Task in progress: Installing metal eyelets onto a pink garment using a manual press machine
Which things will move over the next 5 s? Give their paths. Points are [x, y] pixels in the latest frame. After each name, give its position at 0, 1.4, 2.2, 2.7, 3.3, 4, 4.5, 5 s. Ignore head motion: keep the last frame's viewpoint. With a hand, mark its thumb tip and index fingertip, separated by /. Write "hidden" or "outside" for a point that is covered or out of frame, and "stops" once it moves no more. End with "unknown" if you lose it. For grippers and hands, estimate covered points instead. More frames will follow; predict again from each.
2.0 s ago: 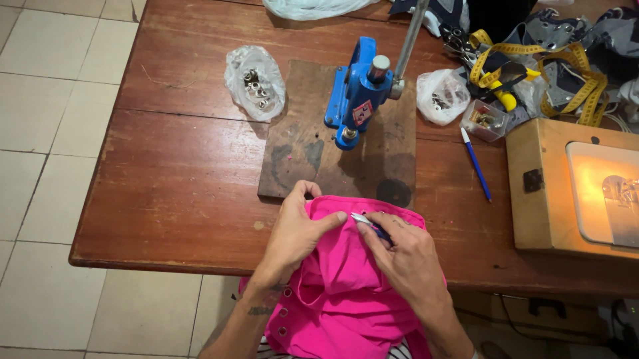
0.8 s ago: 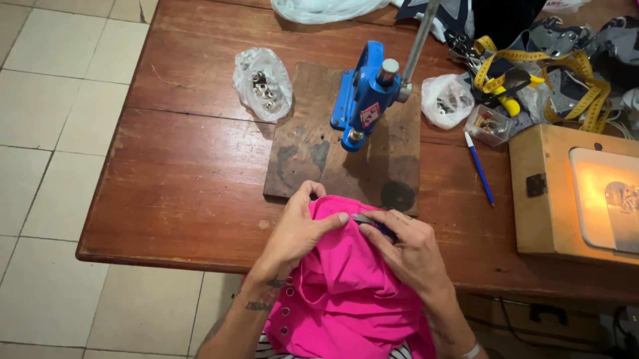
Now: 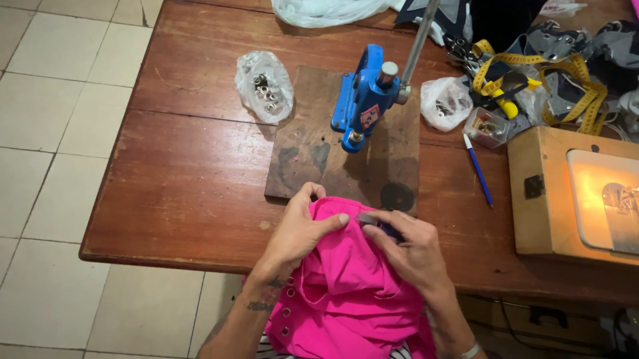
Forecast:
pink garment: [346, 289] [347, 289] [347, 288] [353, 289] [348, 303] [336, 294] [323, 283] [326, 286]
blue thread snips: [381, 226] [382, 226] [384, 223] [444, 188] [446, 196] stops
left hand: [352, 220]/[329, 203] [349, 220]/[328, 205] [350, 222]/[329, 207] [345, 222]/[324, 206] [359, 236]/[334, 210] [343, 222]/[324, 211] [335, 226]/[317, 214] [336, 226]/[317, 216]
right hand: [365, 227]/[364, 217] [367, 228]/[366, 214] [367, 228]/[365, 213] [435, 188]/[452, 179] [364, 217]/[361, 225] [323, 178]/[314, 166] [261, 93]/[263, 95] [250, 96]/[262, 87]

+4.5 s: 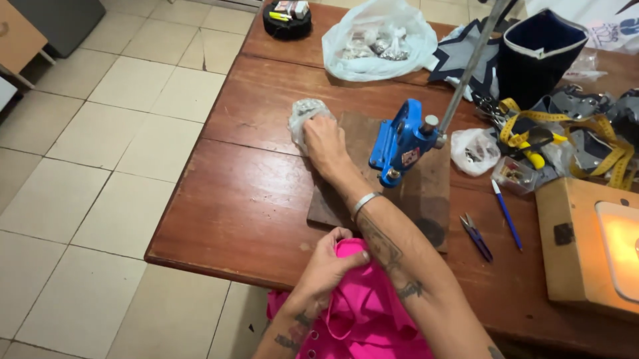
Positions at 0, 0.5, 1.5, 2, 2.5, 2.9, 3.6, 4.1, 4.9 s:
pink garment: [354, 309] [357, 313] [373, 314] [373, 308] [375, 267] [370, 261] stops
left hand: [369, 256]/[353, 243] [369, 256]/[353, 245] [371, 257]/[352, 248] [382, 241]/[361, 223] [382, 169]/[362, 155] [381, 163]/[365, 153] [385, 171]/[390, 161] [386, 176]/[394, 166] [386, 175]/[393, 166]
right hand: [308, 134]/[310, 135] [300, 136]/[312, 129] [390, 176]/[397, 174] [398, 245]/[386, 252] [400, 172]/[400, 176] [395, 166]/[398, 173] [392, 164]/[396, 174] [389, 162]/[390, 166] [391, 159]/[391, 168]

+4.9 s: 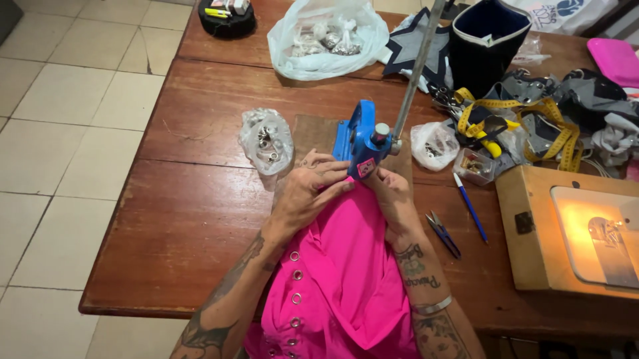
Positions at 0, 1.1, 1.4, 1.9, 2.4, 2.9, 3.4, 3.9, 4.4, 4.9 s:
metal eyelet washer: hidden hidden hidden hidden hidden [435, 150] [422, 160] hidden hidden hidden
right hand: [353, 165]/[354, 175] [365, 168]/[365, 170] [414, 156]/[416, 153] [432, 152]/[431, 141] [434, 152]/[432, 147] [440, 151]/[446, 145] [423, 157]/[425, 150] [365, 182]/[371, 177] [354, 189]/[361, 181] [343, 191]/[359, 157]

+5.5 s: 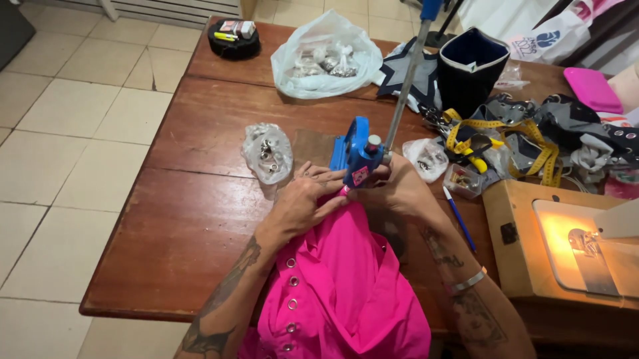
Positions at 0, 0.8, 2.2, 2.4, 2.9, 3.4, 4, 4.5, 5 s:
pink garment: [341, 284] [343, 283] [343, 280] [343, 280] [341, 282] [342, 284] [339, 285] [329, 289] [319, 286]
press lever with blue grip: [411, 70] [411, 70] [411, 70] [411, 70] [411, 70] [410, 69] [414, 156] [395, 220] [377, 223]
right hand: [339, 197]/[351, 173] [345, 195]/[354, 165] [358, 197]/[360, 194] [360, 185]/[360, 183] [353, 179]/[354, 168] [468, 3]/[435, 0] [476, 111]/[445, 130] [423, 349]/[378, 294] [342, 340]/[359, 334]

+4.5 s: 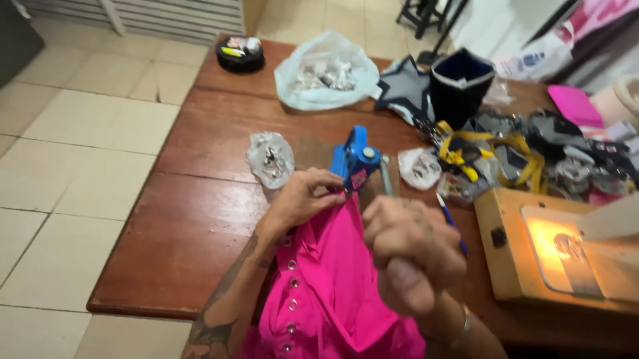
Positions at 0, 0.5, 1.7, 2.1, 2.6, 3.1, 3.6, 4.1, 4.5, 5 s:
pink garment: [329, 284] [319, 281] [341, 287] [339, 281] [344, 275] [344, 284] [351, 333] [346, 355] outside outside
press lever with blue grip: [390, 199] [373, 208] [407, 122] [396, 80] [386, 102] stops
metal eyelet: hidden hidden [344, 187] [347, 187] [349, 187] [347, 197] [354, 260] [356, 277] [357, 293] [354, 298]
left hand: [344, 199]/[345, 186] [342, 196]/[343, 187] [345, 190]/[345, 182] [345, 191]/[345, 180] [339, 193]/[332, 185] [329, 191]/[324, 189] [351, 266]/[332, 245] [356, 284]/[333, 271] [352, 289]/[325, 287] [348, 296]/[318, 292]
right hand: [413, 289]/[376, 264] [345, 303]/[360, 306] [440, 42]/[441, 88] [413, 4]/[388, 7] [354, 187]/[353, 188] [362, 190]/[360, 189] [372, 246]/[367, 248] [358, 284]/[377, 284] [376, 283]/[365, 289] [372, 296]/[365, 291]

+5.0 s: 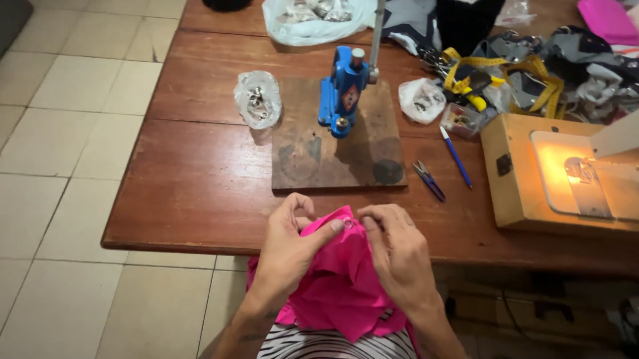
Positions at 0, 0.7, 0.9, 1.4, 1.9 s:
right hand: [366, 220]/[360, 217] [353, 226]/[363, 222] [358, 227]/[359, 223] [359, 227]/[361, 213] [361, 237]/[355, 227]

